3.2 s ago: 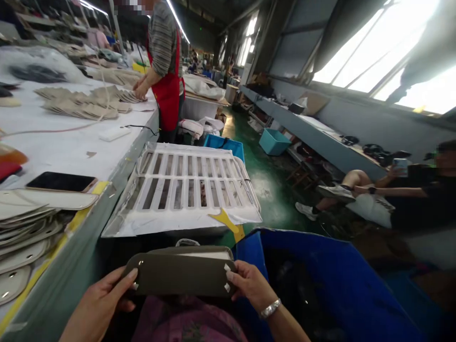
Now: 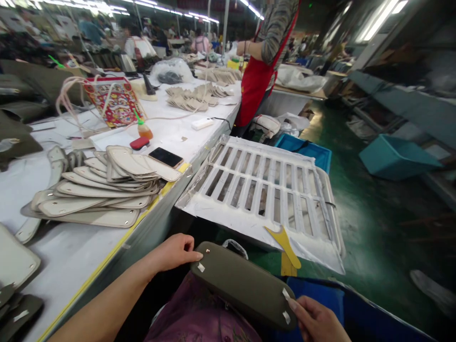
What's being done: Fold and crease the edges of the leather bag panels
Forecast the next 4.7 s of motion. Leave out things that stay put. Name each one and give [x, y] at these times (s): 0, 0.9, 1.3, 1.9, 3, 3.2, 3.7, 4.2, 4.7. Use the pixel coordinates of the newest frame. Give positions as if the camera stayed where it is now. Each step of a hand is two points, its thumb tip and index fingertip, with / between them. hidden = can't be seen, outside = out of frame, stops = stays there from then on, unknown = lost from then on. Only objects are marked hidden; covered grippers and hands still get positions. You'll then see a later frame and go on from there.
olive leather base panel with metal studs: [242, 286] [228, 278] [229, 276] [233, 281] stops
left hand: [197, 256]/[184, 256] [263, 316]/[278, 286] [264, 320]/[279, 284] [276, 333]/[292, 296] [213, 291]/[229, 256] [215, 294]/[230, 258] [196, 254]/[201, 240] [198, 259]/[205, 244] [199, 260]/[205, 243]
right hand: [284, 295]/[293, 316] [284, 301]/[289, 317] [284, 301]/[289, 316] [286, 301]/[295, 319] [247, 316]/[249, 265] [245, 309]/[247, 268] [207, 278]/[217, 244] [210, 259]/[213, 250] [206, 258]/[214, 254]

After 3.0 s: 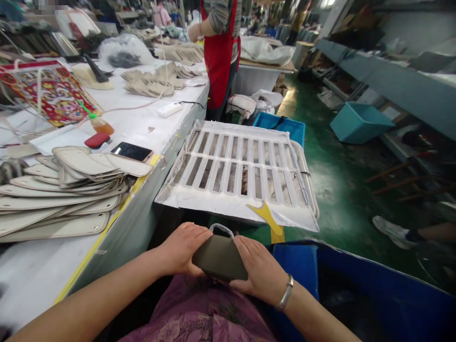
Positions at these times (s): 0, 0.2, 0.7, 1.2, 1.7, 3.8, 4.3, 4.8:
left hand: [201, 271]/[213, 236] [203, 273]/[214, 239] [179, 241]/[184, 227] [182, 246]/[188, 230] [182, 246]/[188, 229] unknown
right hand: [235, 285]/[234, 241] [232, 280]/[233, 244] [194, 261]/[201, 228] [195, 243]/[198, 234] [191, 243]/[199, 238] unknown

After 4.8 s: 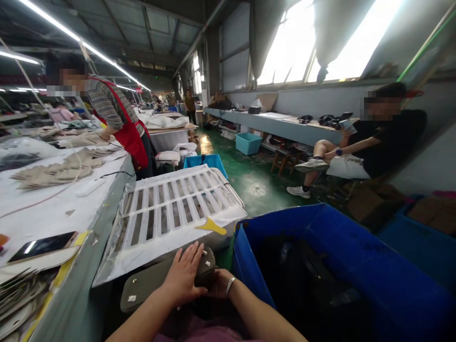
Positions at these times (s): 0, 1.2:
olive leather base panel with metal studs: [162, 277] [169, 255]
olive leather bag body: [194, 299] [202, 256]
left hand: [204, 291]/[203, 246] [193, 262]/[188, 225]

